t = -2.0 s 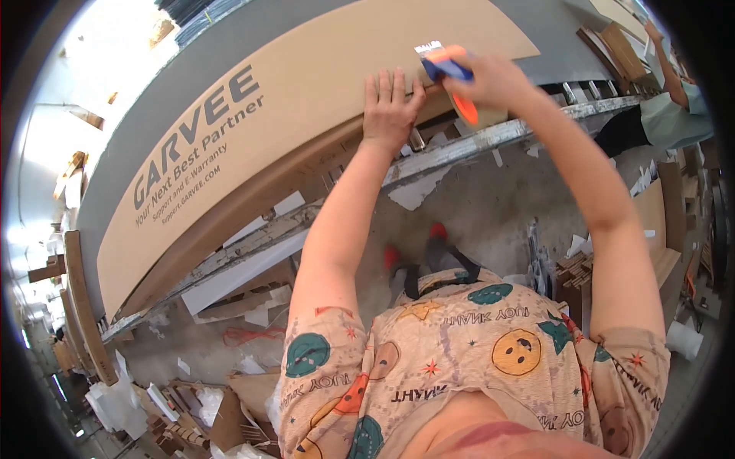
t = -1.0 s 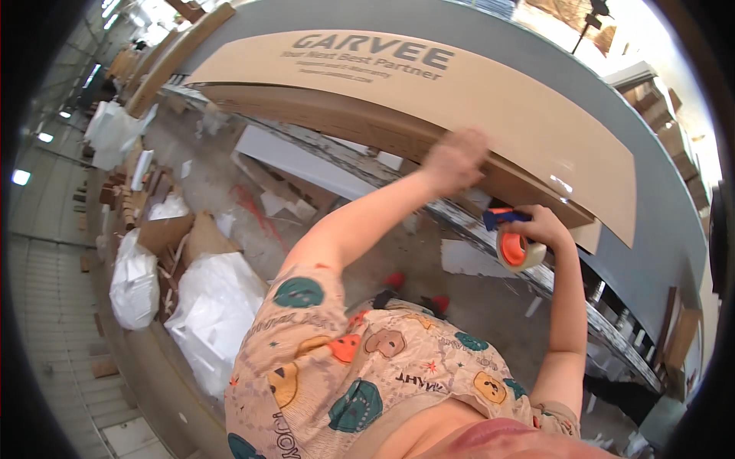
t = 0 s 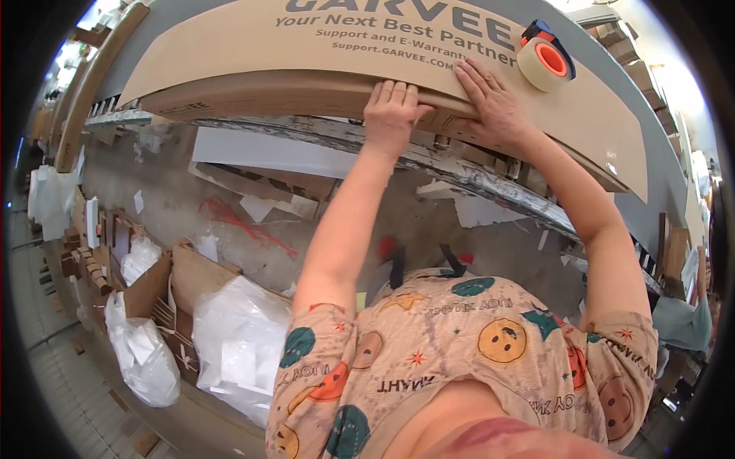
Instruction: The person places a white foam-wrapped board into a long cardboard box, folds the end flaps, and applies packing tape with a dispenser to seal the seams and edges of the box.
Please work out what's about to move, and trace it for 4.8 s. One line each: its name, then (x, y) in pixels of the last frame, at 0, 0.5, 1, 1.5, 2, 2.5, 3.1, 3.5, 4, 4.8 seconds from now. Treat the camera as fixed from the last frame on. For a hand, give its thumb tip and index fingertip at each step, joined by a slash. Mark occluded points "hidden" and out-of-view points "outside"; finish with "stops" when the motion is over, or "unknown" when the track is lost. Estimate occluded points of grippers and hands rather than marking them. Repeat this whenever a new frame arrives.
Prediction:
orange and blue tape dispenser: (546, 60) (546, 60) (546, 60) (546, 60) (515, 58) (488, 31) (405, 176) (428, 87) (425, 180) (378, 156)
long GARVEE cardboard box: (408, 63) (386, 61) (372, 76) (383, 74) (385, 61) (371, 62) (353, 64) (341, 60) (344, 63) (321, 51)
left hand: (430, 111)/(415, 95) (420, 108)/(417, 74) (400, 105)/(398, 76) (404, 119)/(411, 74) (407, 109)/(419, 76) (415, 107)/(424, 81) (411, 104)/(419, 82) (405, 99)/(416, 84) (407, 102)/(415, 86) (350, 94)/(359, 52)
right hand: (461, 123)/(461, 72) (426, 54)/(427, 31) outside outside (523, 65)/(519, 74) (515, 10)/(514, 25) (398, 156)/(425, 148) (438, 58)/(463, 74) (417, 178)/(448, 158) (383, 152)/(391, 135)

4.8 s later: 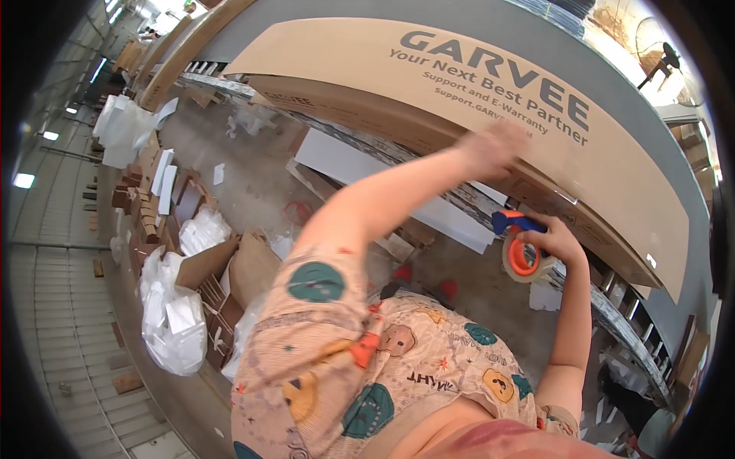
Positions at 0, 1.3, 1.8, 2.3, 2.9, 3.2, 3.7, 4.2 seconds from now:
orange and blue tape dispenser: (521, 247) (369, 114) (366, 148) (354, 156) (200, 64) (235, 88) (245, 112) (246, 121)
long GARVEE cardboard box: (482, 115) (372, 91) (384, 85) (369, 73) (368, 81) (393, 88) (415, 79) (415, 79)
left hand: (498, 168)/(519, 132) (375, 105)/(376, 89) (377, 106)/(390, 90) (306, 99)/(304, 69) (265, 84)/(264, 71) (259, 85)/(261, 76) (277, 88)/(281, 61) (255, 108)/(263, 105)
right hand: (521, 240)/(524, 221) (376, 109)/(410, 109) (369, 137)/(397, 134) (358, 148)/(381, 144) (227, 45)/(250, 41) (248, 82)/(268, 74) (254, 106)/(271, 111) (258, 124)/(278, 99)

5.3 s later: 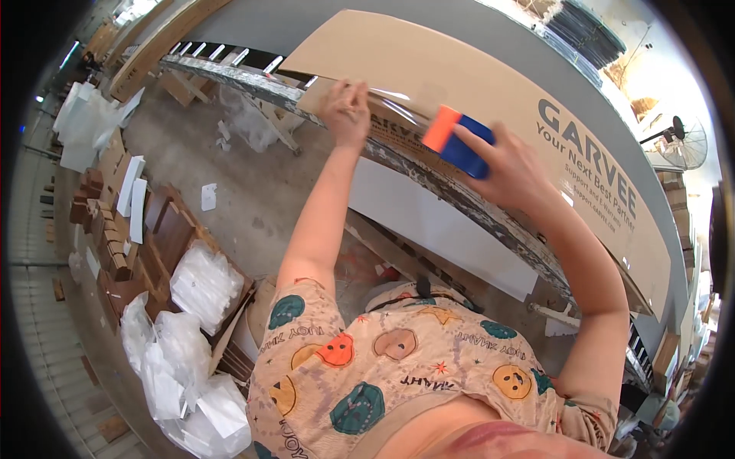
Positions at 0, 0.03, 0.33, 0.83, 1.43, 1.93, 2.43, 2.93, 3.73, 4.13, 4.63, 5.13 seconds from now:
orange and blue tape dispenser: (462, 143) (444, 131) (415, 106) (429, 121) (658, 326) (661, 324) (652, 246) (635, 237) (635, 237) (635, 237) (635, 237) hidden
long GARVEE cardboard box: (528, 143) (528, 143) (528, 143) (528, 143) (528, 143) (528, 143) (528, 143) (497, 139) (509, 168) (547, 202) (540, 241) (534, 266)
left hand: (373, 96)/(372, 97) (361, 90)/(358, 92) (342, 78)/(302, 69) (347, 79)/(317, 61) (620, 279)/(632, 265) (637, 291)/(645, 280) (587, 240)/(601, 222) (470, 165)/(445, 110) (584, 242)/(543, 229) (611, 326)/(611, 305) (594, 326)/(606, 314) (582, 316)/(608, 310)
right hand: (479, 184)/(466, 141) (463, 169)/(450, 128) (428, 140)/(426, 118) (420, 137)/(411, 119) (643, 337)/(653, 318) (652, 319)/(655, 316) (652, 218)/(640, 210) (635, 212)/(637, 204) (643, 223)/(636, 224) (637, 255)/(638, 242) (610, 294)/(619, 291) (596, 331)/(587, 331)

